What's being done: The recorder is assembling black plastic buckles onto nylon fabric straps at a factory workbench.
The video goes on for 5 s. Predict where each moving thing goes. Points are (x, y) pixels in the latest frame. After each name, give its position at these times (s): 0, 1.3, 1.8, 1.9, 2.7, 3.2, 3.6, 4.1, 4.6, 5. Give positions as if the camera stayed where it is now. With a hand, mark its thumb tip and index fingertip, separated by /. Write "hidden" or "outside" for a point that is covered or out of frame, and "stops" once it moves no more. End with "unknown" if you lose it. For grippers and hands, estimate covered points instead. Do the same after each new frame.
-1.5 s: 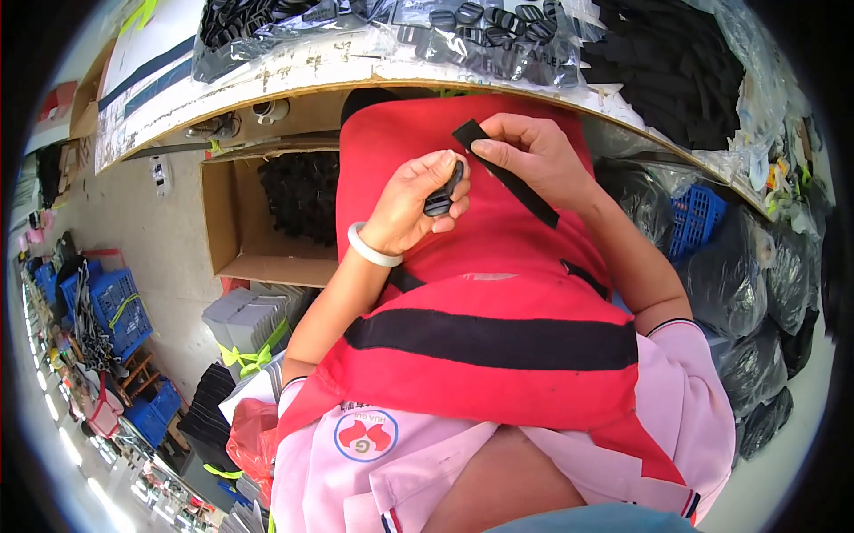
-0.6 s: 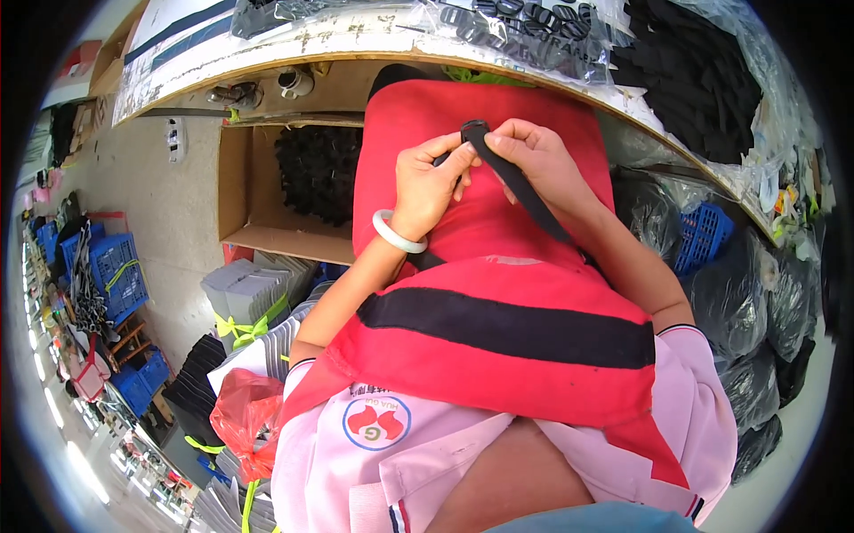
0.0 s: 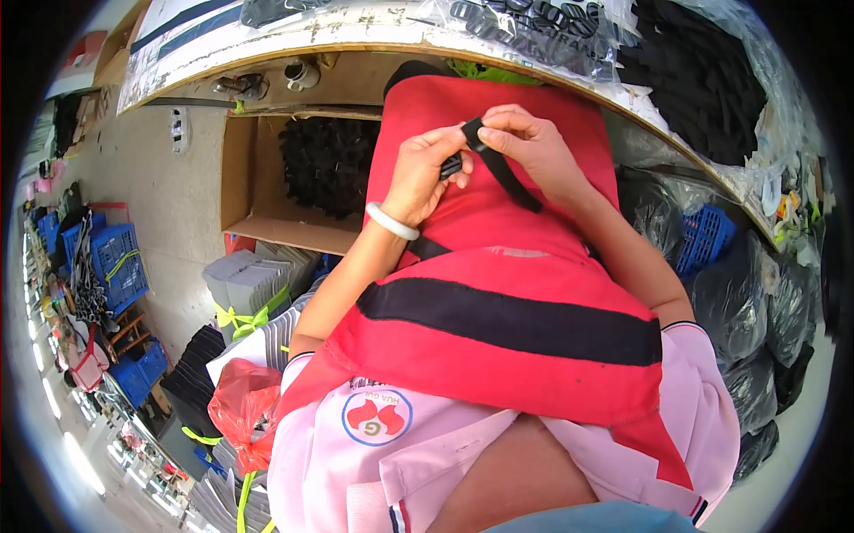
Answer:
black nylon strap: (502, 172) (479, 145) (345, 166) hidden hidden hidden hidden hidden hidden hidden
black plastic buckle: (472, 132) (486, 159) (347, 173) hidden hidden hidden hidden hidden hidden hidden
small handful of black buckles: (450, 167) hidden hidden (304, 195) (449, 164) (444, 141) (450, 128) (454, 135) (458, 142) (461, 148)
black plastic buckle: hidden hidden hidden hidden (476, 131) (480, 138) (488, 112) (491, 105) (493, 106) (487, 111)
black nylon strap: hidden hidden hidden hidden hidden hidden (578, 85) (537, 158) (532, 158) (496, 135)
left hand: (459, 127)/(474, 135) (469, 163)/(483, 154) (330, 171)/(333, 156) (305, 163)/(317, 155) (459, 134)/(472, 117) (477, 142)/(484, 134) (484, 117)/(490, 122) (487, 121)/(489, 107) (482, 125)/(483, 113) (474, 114)/(485, 120)
right hand: (490, 126)/(483, 128) (490, 130)/(488, 130) (447, 156)/(443, 144) (447, 163)/(443, 151) (486, 120)/(480, 143) (648, 67)/(647, 57) (574, 75)/(568, 62) (510, 102)/(502, 121) (511, 98)/(498, 110) (507, 117)/(500, 107)

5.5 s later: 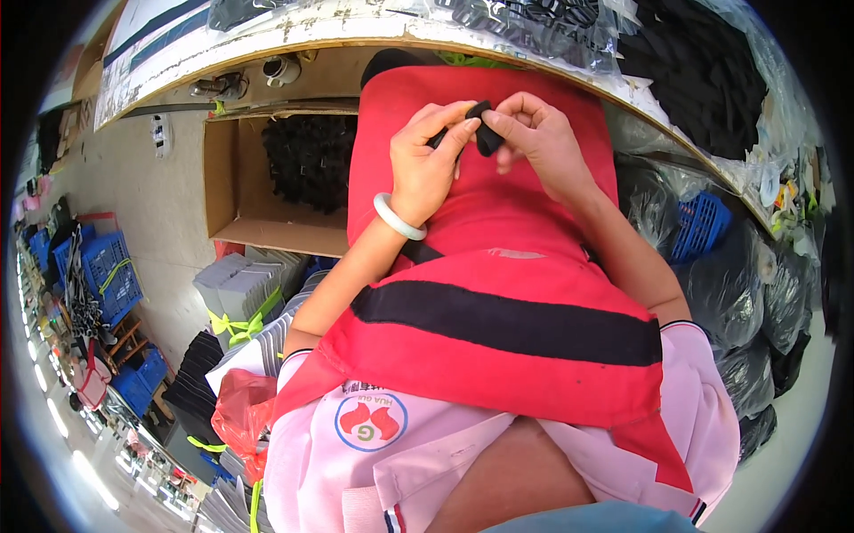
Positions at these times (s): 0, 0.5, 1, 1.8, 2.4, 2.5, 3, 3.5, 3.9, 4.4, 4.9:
black plastic buckle: (478, 113) (482, 150) (468, 173) hidden hidden hidden hidden hidden hidden hidden hidden
black nylon strap: (487, 135) (474, 139) (467, 146) hidden hidden hidden hidden hidden hidden hidden hidden
black plastic buckle: hidden hidden hidden (413, 124) (451, 116) (456, 120) (461, 119) (460, 133) (463, 131) (462, 130) (465, 138)
black nylon strap: hidden hidden hidden hidden (496, 160) (499, 158) (499, 159) (478, 124) (466, 160) stops
left hand: (472, 126)/(473, 110) (464, 156)/(476, 146) (443, 174)/(456, 167) (418, 132)/(424, 128) (449, 133)/(458, 128) (452, 140)/(457, 127) (455, 141)/(458, 124) (447, 126)/(460, 127) (450, 128)/(456, 122) (453, 133)/(455, 123) (453, 151)/(458, 136)
right hand: (490, 118)/(494, 125) (489, 126)/(487, 129) (475, 132)/(478, 120) (696, 17)/(701, 15) (474, 119)/(476, 135) (468, 124)/(474, 142) (470, 114)/(465, 123) (483, 122)/(473, 112) (474, 143)/(479, 148) (471, 148)/(476, 153) (482, 128)/(471, 133)

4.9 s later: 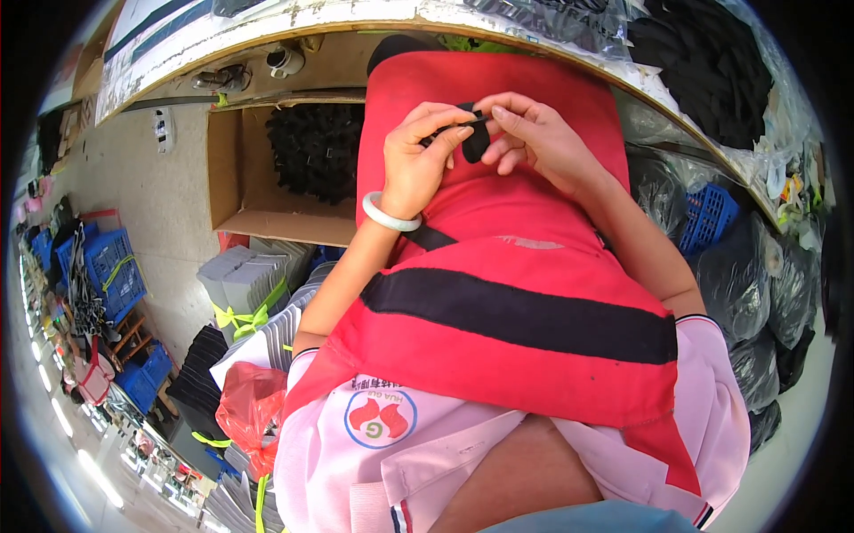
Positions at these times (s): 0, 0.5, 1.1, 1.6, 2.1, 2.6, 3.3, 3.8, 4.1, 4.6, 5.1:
black plastic buckle: (478, 121) (477, 153) (414, 173) hidden hidden hidden hidden hidden hidden hidden hidden
black nylon strap: (475, 139) (473, 150) (430, 148) hidden hidden hidden hidden hidden hidden hidden hidden
black plastic buckle: hidden hidden hidden (337, 150) (414, 138) (442, 139) (430, 126) (451, 110) (453, 117) (459, 115) (465, 114)
black nylon strap: hidden hidden hidden hidden hidden hidden hidden (752, 52) (533, 159) (515, 153) (499, 140)
left hand: (466, 134)/(471, 119) (461, 156)/(470, 146) (392, 172)/(401, 165) (345, 161)/(342, 128) (421, 149)/(428, 117) (439, 140)/(451, 125) (432, 127)/(437, 122) (440, 110)/(454, 99) (442, 115)/(466, 99) (448, 117)/(466, 107) (447, 118)/(462, 114)
right hand: (495, 111)/(484, 116) (488, 126)/(485, 127) (481, 136)/(477, 123) (691, 45)/(684, 23) (681, 31)/(683, 22) (675, 17)/(669, 5) outside unknown

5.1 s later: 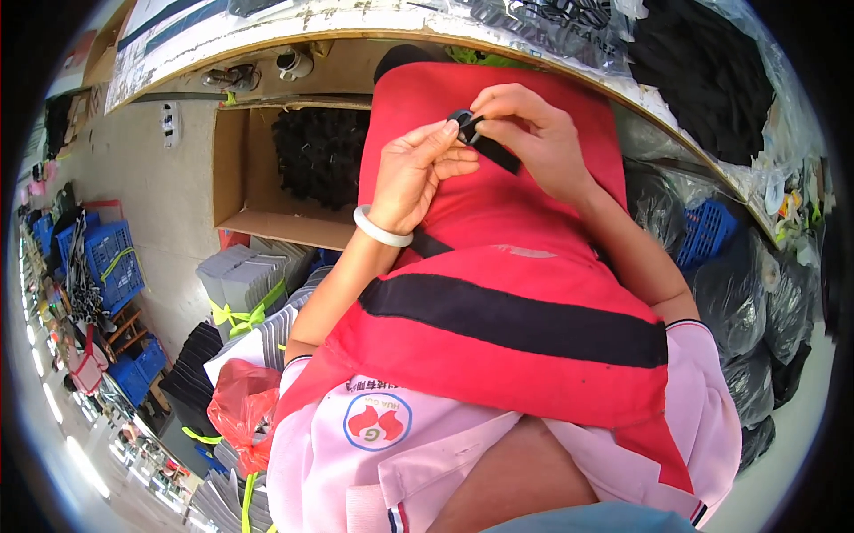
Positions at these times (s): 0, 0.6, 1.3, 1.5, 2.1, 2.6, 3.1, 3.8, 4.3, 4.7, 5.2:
black plastic buckle: (463, 125) (464, 117) (479, 161) (479, 163) hidden hidden hidden hidden hidden hidden hidden
black nylon strap: (495, 151) (474, 132) (477, 142) (475, 143) hidden hidden hidden hidden hidden hidden hidden
large handful of black buckles: hidden hidden hidden hidden hidden hidden outside (497, 155) (485, 178) (483, 174) (459, 159)
black plastic buckle: hidden hidden hidden hidden hidden hidden hidden (528, 103) (493, 64) (489, 75) (508, 119)
left hand: (446, 128)/(461, 125) (457, 131)/(457, 114) (464, 168)/(474, 156) (461, 170)/(471, 158) (397, 105)/(403, 67) (593, 50)/(603, 11) outside (522, 110)/(536, 128) (496, 125)/(520, 151) (502, 135)/(515, 154) (463, 113)/(476, 121)
right hand: (485, 119)/(480, 105) (483, 109)/(483, 117) (489, 119)/(486, 123) (486, 119)/(486, 119) (455, 168)/(454, 166) (472, 149)/(470, 152) (468, 142)/(467, 147) (548, 93)/(539, 105) (514, 170)/(510, 165) (486, 90)/(487, 67) (513, 106)/(504, 103)

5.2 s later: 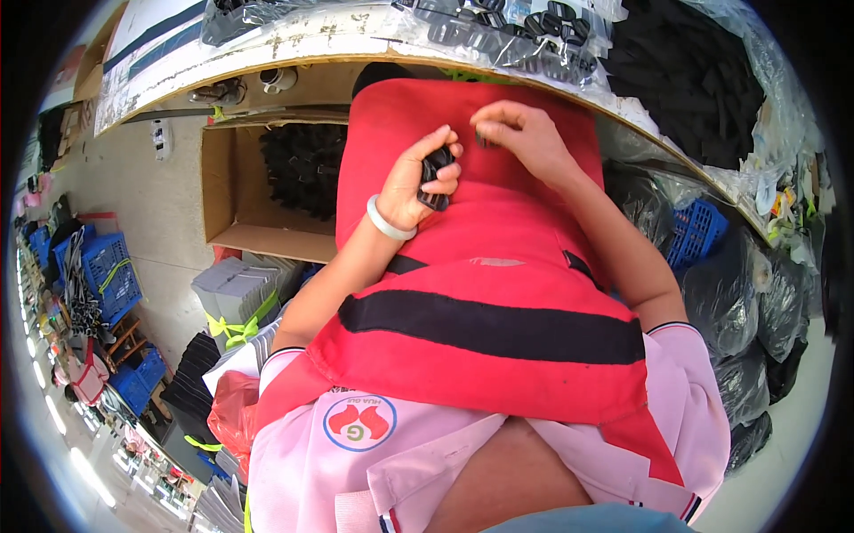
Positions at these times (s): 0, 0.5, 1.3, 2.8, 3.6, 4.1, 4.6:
large handful of black buckles: (435, 177) (446, 157) (447, 168) (464, 174) (456, 155) (446, 168) (447, 159)
black plastic buckle: (482, 137) (464, 183) hidden hidden hidden hidden hidden
black nylon strap: hidden hidden hidden (622, 68) (531, 186) (505, 188) (498, 153)
left hand: (439, 131)/(451, 138) (432, 117)/(455, 126) (437, 120)/(458, 129) (481, 143)/(485, 148) (488, 144)/(489, 129) (467, 139)/(477, 144) (476, 135)/(478, 126)
right hand: (489, 122)/(481, 119) (458, 189)/(445, 183) (471, 213)/(462, 208) (624, 77)/(625, 67) (514, 126)/(500, 139) (496, 142)/(487, 136) (503, 142)/(505, 145)

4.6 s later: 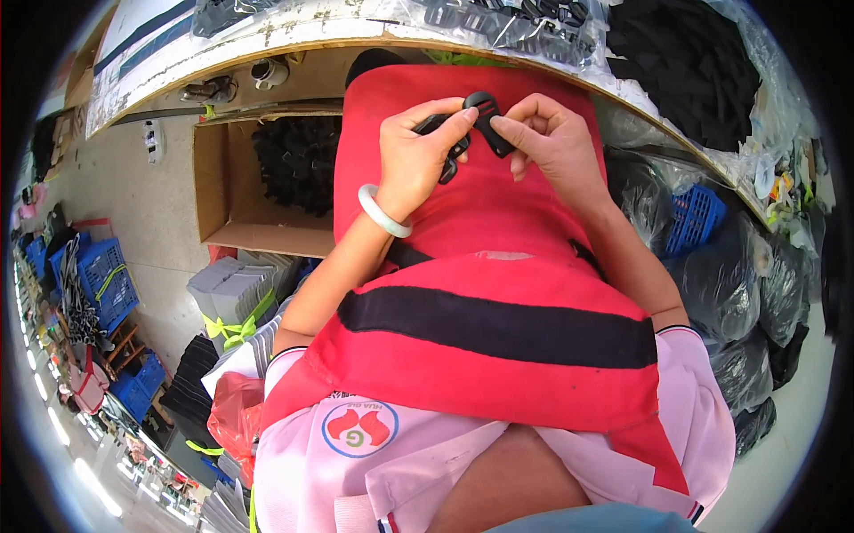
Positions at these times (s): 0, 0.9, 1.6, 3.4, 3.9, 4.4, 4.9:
large handful of black buckles: (444, 143) (452, 199) (414, 215) (425, 152) (437, 136) (416, 144) (426, 140)
black plastic buckle: (480, 107) (501, 179) hidden hidden hidden hidden hidden
black nylon strap: (496, 135) (489, 154) hidden hidden hidden hidden hidden
black plastic buckle: hidden hidden hidden (453, 114) (475, 102) (469, 110) (461, 108)
black nylon strap: hidden hidden hidden (624, 42) (517, 148) (495, 142) (478, 142)
left hand: (473, 116)/(474, 109) (473, 187)/(493, 175) (435, 179)/(458, 175) (455, 118)/(464, 125) (471, 124)/(471, 104) (448, 121)/(455, 117) (452, 113)/(452, 104)
right hand: (502, 122)/(504, 126) (500, 127)/(495, 136) (386, 126)/(373, 122) (617, 21)/(612, 9) (499, 100)/(490, 118) (487, 110)/(473, 111) (484, 123)/(482, 126)

